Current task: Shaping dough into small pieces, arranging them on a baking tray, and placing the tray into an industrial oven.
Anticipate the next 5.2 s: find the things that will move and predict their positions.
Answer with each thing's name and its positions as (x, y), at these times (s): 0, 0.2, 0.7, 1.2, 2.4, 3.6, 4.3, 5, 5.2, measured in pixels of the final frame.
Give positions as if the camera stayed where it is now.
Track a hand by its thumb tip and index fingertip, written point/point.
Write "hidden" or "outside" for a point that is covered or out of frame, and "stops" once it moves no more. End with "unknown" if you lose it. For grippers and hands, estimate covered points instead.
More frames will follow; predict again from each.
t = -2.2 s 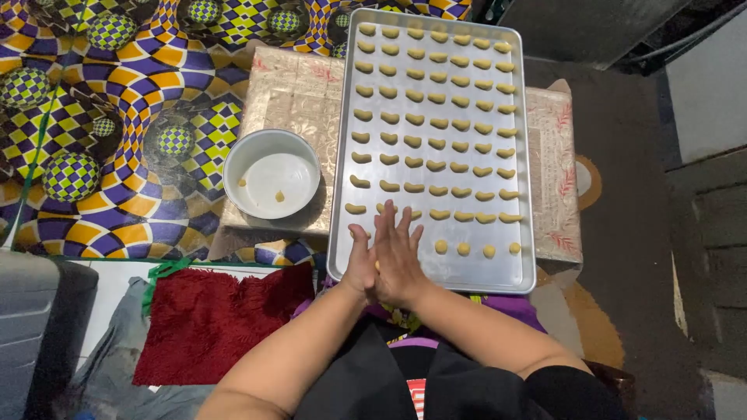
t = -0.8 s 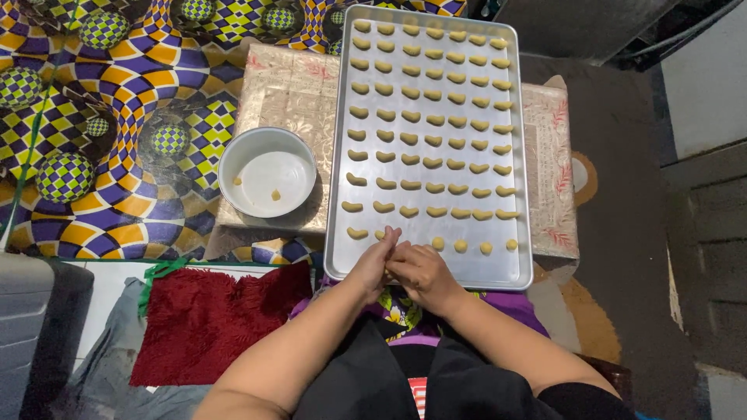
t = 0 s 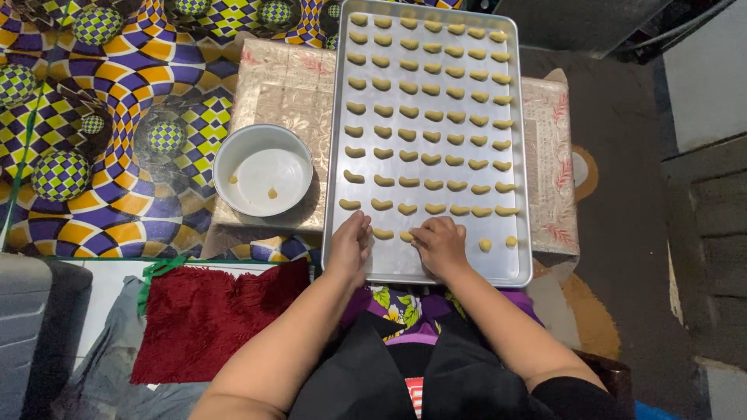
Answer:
left hand: (361, 213)/(360, 214) (361, 215)/(361, 215) (359, 214)/(358, 213) (360, 215)/(360, 214) (350, 218)/(411, 227) (466, 254)/(478, 204) (432, 196)/(492, 219) (423, 200)/(466, 209) (442, 206)/(485, 225)
right hand: (413, 242)/(412, 236) (413, 244)/(412, 229) (402, 244)/(404, 233) (422, 247)/(427, 227) (364, 240)/(390, 186) (435, 278)/(465, 206) (446, 234)/(481, 186) (434, 300)/(447, 222) (445, 265)/(471, 193)

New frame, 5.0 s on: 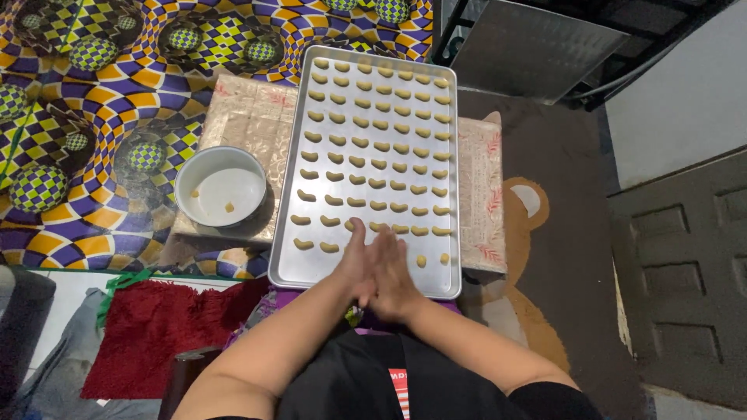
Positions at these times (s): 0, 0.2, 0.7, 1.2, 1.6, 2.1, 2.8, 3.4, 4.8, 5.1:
left hand: (353, 215)/(397, 226) (367, 220)/(411, 240) (353, 272)/(391, 224) (353, 215)/(401, 228) (363, 232)/(407, 215) (340, 220)/(391, 221) (355, 214)/(392, 217) (349, 219)/(392, 216) (348, 217)/(402, 215) (332, 223)/(391, 227)
right hand: (358, 303)/(376, 235) (367, 271)/(398, 211) (357, 302)/(380, 228) (350, 302)/(367, 236) (344, 308)/(368, 234) (363, 272)/(386, 221) (346, 305)/(377, 226) (370, 251)/(412, 203) (361, 270)/(396, 214) (390, 249)/(396, 215)

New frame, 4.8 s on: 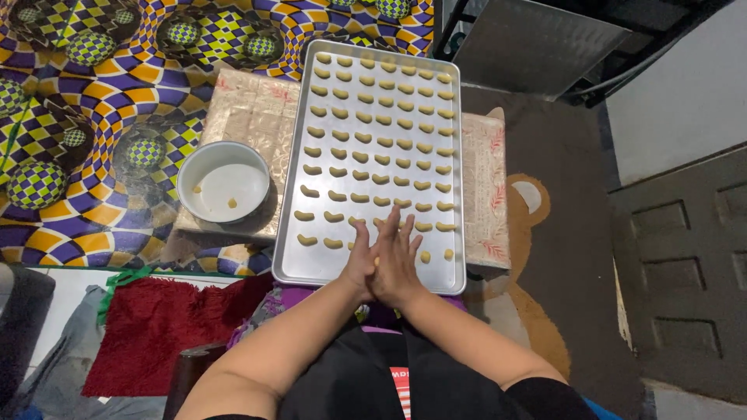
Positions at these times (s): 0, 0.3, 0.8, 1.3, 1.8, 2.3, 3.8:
left hand: (351, 211)/(405, 210) (335, 217)/(394, 221) (351, 214)/(381, 221) (376, 227)/(384, 240) (346, 222)/(344, 224) (352, 225)/(349, 227) (362, 209)/(400, 225)
right hand: (364, 264)/(399, 208) (394, 243)/(399, 210) (378, 265)/(377, 262) (373, 273)/(370, 272) (386, 256)/(385, 249) (391, 256)/(390, 244) (362, 288)/(376, 228)

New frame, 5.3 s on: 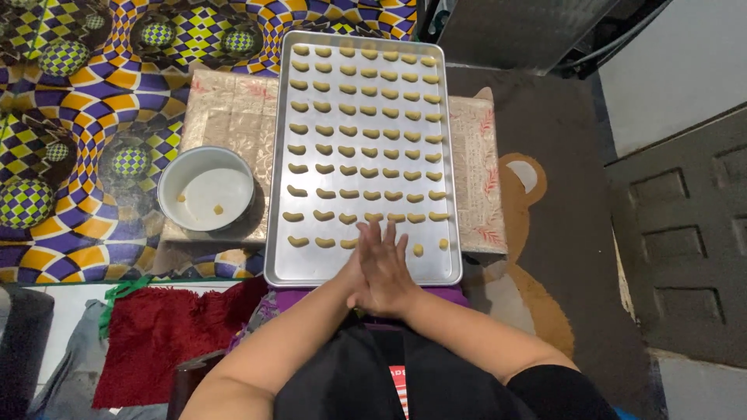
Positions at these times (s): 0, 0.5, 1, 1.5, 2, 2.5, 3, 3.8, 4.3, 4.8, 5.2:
left hand: (350, 259)/(370, 226) (346, 205)/(387, 228) (348, 211)/(400, 233) (360, 213)/(404, 233) (350, 211)/(396, 225) (344, 210)/(394, 220) (347, 216)/(395, 214) (342, 233)/(390, 214) (343, 211)/(398, 209) (344, 214)/(400, 211) (342, 218)/(395, 219)
right hand: (353, 278)/(377, 219) (353, 294)/(372, 226) (362, 263)/(393, 207) (356, 259)/(390, 206) (349, 294)/(370, 224) (360, 285)/(378, 221) (374, 252)/(403, 200) (368, 246)/(402, 199) (359, 279)/(385, 213) (367, 254)/(397, 204) (355, 260)/(393, 206)

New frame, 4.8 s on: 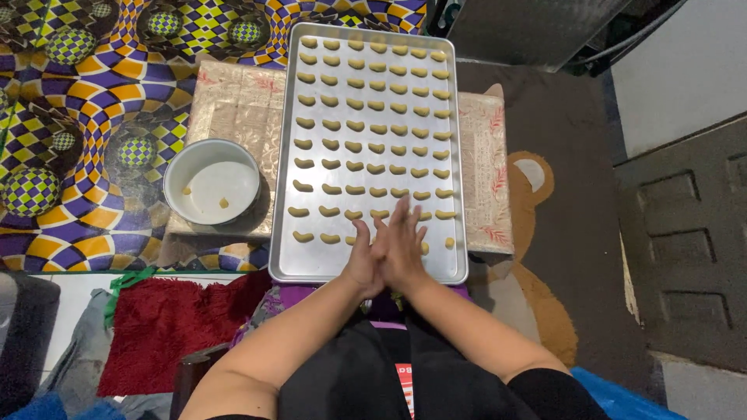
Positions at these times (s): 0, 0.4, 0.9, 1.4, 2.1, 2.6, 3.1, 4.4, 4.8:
small yellow dough piece: (377, 259) (379, 255) (380, 250) (376, 263) (404, 243) (406, 241) hidden (412, 244) (412, 244)
small yellow dough piece: (425, 247) (425, 247) (425, 247) (425, 247) hidden hidden (391, 247) hidden hidden
left hand: (350, 210)/(407, 208) (348, 214)/(401, 216) (337, 216)/(391, 214) (369, 215)/(381, 221) (371, 218)/(367, 226) (376, 221)/(372, 229) (379, 215)/(396, 230) (348, 211)/(395, 218) (348, 212)/(382, 218)
right hand: (372, 250)/(404, 201) (360, 257)/(400, 203) (377, 261)/(380, 246) (377, 266)/(374, 261) (408, 250)/(406, 245) (413, 251)/(416, 236) (388, 255)/(390, 240) (353, 305)/(369, 230) (352, 298)/(376, 225)

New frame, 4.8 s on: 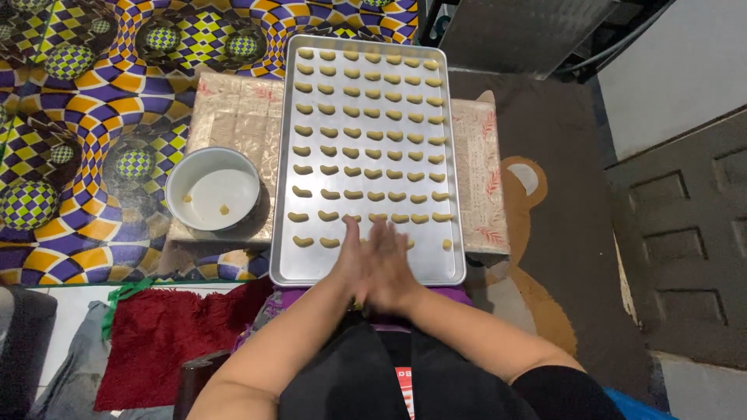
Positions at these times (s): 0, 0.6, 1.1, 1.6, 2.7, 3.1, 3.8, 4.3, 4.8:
left hand: (347, 214)/(379, 221) (358, 247)/(403, 233) (348, 213)/(402, 222) (343, 208)/(395, 217) (344, 214)/(396, 219) (343, 212)/(399, 216) (350, 221)/(397, 225) (344, 216)/(390, 214) (345, 217)/(390, 212)
right hand: (352, 299)/(373, 227) (366, 250)/(392, 202) (346, 303)/(364, 232) (357, 273)/(389, 211) (352, 296)/(369, 230) (351, 298)/(369, 231) (356, 271)/(392, 206) (348, 306)/(374, 223) (358, 282)/(391, 213)

